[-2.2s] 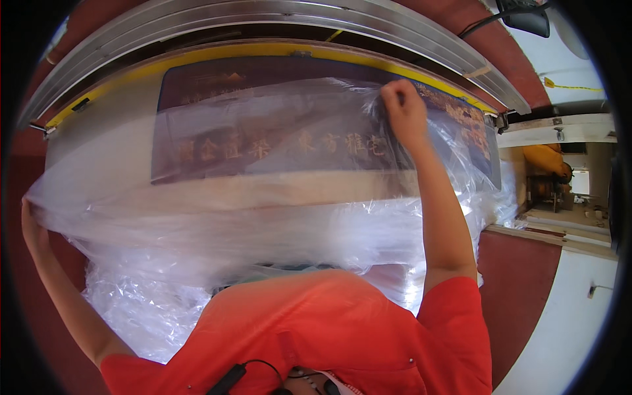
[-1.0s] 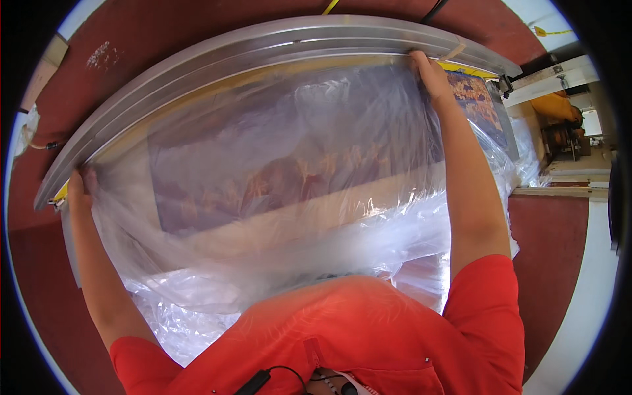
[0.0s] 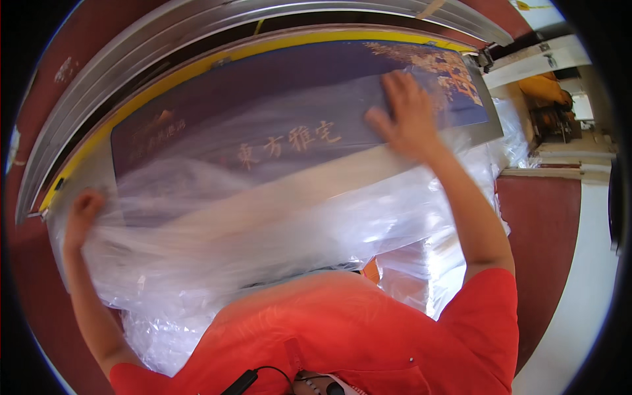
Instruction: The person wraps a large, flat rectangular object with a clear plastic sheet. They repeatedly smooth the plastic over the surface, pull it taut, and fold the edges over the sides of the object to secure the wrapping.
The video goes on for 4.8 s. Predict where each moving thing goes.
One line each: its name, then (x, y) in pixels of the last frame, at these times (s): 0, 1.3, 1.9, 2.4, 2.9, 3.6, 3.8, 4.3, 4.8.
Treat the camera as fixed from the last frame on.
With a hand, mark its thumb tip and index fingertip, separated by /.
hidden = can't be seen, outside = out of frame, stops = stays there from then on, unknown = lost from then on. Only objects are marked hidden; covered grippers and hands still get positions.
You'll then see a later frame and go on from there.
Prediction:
clear plastic sheet: (272, 202) (254, 205) (249, 213) (253, 222) (225, 171) (194, 188) (186, 194) (204, 218) (237, 226)
left hand: (100, 198)/(96, 206) (84, 199)/(82, 205) (84, 231)/(84, 241) (70, 270)/(73, 267) (59, 178)/(62, 178) (62, 174)/(69, 168) (61, 187)/(70, 185) (74, 264)/(78, 272) unknown
right hand: (374, 117)/(392, 80) (443, 144)/(448, 143) (369, 128)/(398, 89) (401, 78)/(410, 78) (402, 38)/(404, 48) (405, 29)/(395, 35) (386, 25)/(385, 33) (260, 227)/(248, 212) (566, 102)/(569, 93)

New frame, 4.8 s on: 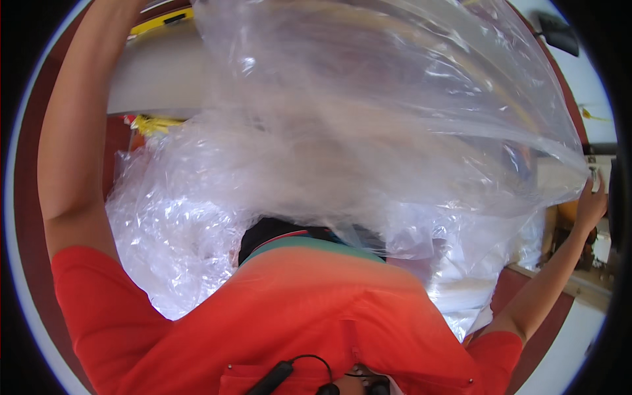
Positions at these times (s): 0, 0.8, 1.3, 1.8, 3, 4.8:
clear plastic sheet: (365, 123) (359, 135) (365, 150) (279, 144) (350, 137) (362, 133)
right hand: (589, 171)/(592, 169) (305, 154)/(293, 150) (454, 71)/(461, 68) (372, 207)/(363, 201) (504, 159)/(507, 148) (583, 217)/(585, 219)

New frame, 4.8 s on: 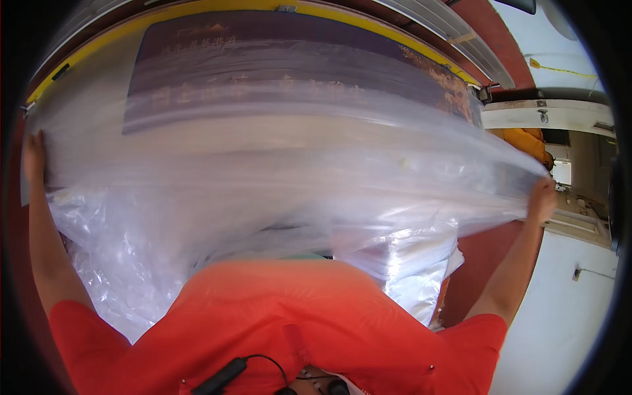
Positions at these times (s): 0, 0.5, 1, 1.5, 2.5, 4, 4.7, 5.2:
clear plastic sheet: (276, 168) (279, 150) (282, 154) (284, 127) (269, 103) (278, 178) (281, 142) (186, 176)
left hand: (40, 127)/(36, 131) (36, 141)/(34, 145) (23, 169)/(24, 164) unknown
right hand: (545, 182)/(547, 182) (446, 128)/(460, 118) (418, 102)/(429, 86) (446, 78)/(443, 83) (453, 63)/(449, 67) (398, 145)/(392, 129) (472, 135)/(479, 127) (231, 63)/(212, 71)

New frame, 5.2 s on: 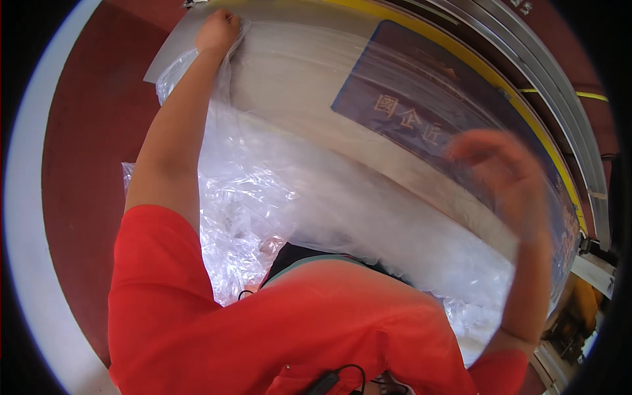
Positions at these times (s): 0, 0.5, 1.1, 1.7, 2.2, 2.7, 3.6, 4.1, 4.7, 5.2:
clear plastic sheet: (341, 168) (400, 184) (434, 236) (450, 215) (452, 217) (457, 214) (443, 168) (450, 177) (469, 211) (437, 212)
left hand: (234, 16)/(228, 17) (247, 9)/(239, 10) (252, 2)/(246, 0) (231, 14)/(225, 16) (218, 27)/(214, 31) (177, 20)/(191, 22) outside outside (527, 127)/(509, 116) (293, 41)/(285, 44)
right hand: (492, 153)/(469, 139) (578, 340)/(572, 333) (537, 332)/(548, 331) (546, 280)/(555, 272) (547, 237)/(563, 231) (561, 219)/(563, 223) (580, 210)/(574, 213) (575, 202)/(571, 208) (555, 190)/(552, 189) (522, 228)/(524, 224)

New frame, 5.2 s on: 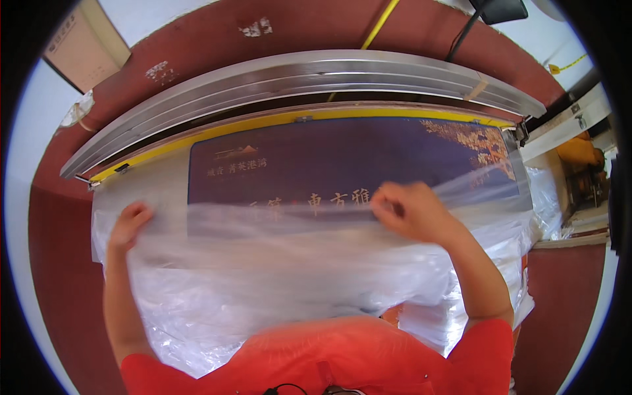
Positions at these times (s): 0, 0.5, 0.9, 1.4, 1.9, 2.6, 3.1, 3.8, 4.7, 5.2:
clear plastic sheet: (296, 267) (302, 224) (309, 250) (260, 244) (288, 274) (330, 248) (337, 241) (328, 228) (319, 215) (307, 224)
left hand: (150, 213)/(147, 217) (117, 180)/(116, 183) (114, 201)/(113, 202) (122, 189)/(120, 190) (123, 185)/(120, 186) (111, 193)/(108, 193) (107, 210)/(106, 213) (86, 195)/(82, 197) (97, 184)/(96, 187) (79, 184)/(86, 184)

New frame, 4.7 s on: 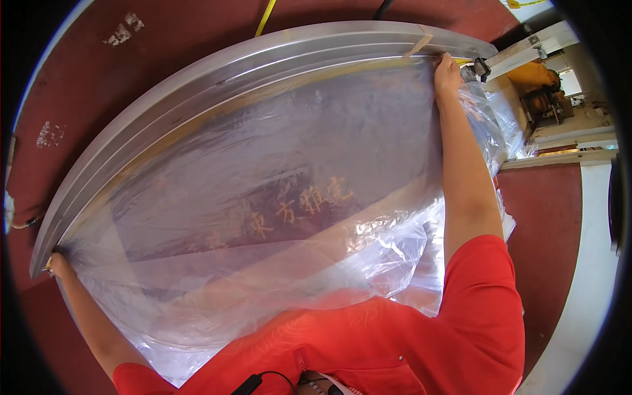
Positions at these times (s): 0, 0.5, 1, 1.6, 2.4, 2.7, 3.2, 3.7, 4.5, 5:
clear plastic sheet: (276, 207) (267, 206) (319, 271) (350, 244) (286, 249) (320, 191) (289, 238) (233, 274) (174, 322) (289, 324)
left hand: (56, 253)/(56, 257) (40, 268)/(46, 262) (109, 207)/(108, 199) (377, 107)/(368, 107) (73, 324)/(71, 325) (61, 247)/(57, 249) (68, 274)/(62, 273) (71, 261)/(65, 261) (73, 270)/(76, 270) (70, 260)/(70, 262)
right hand: (446, 54)/(440, 60) (403, 44)/(403, 43) (318, 264)/(311, 206) (343, 265)/(351, 216) (452, 142)/(448, 125) (553, 128)/(567, 99) (474, 165)/(481, 147) (446, 96)/(448, 82) outside (506, 213)/(507, 203)

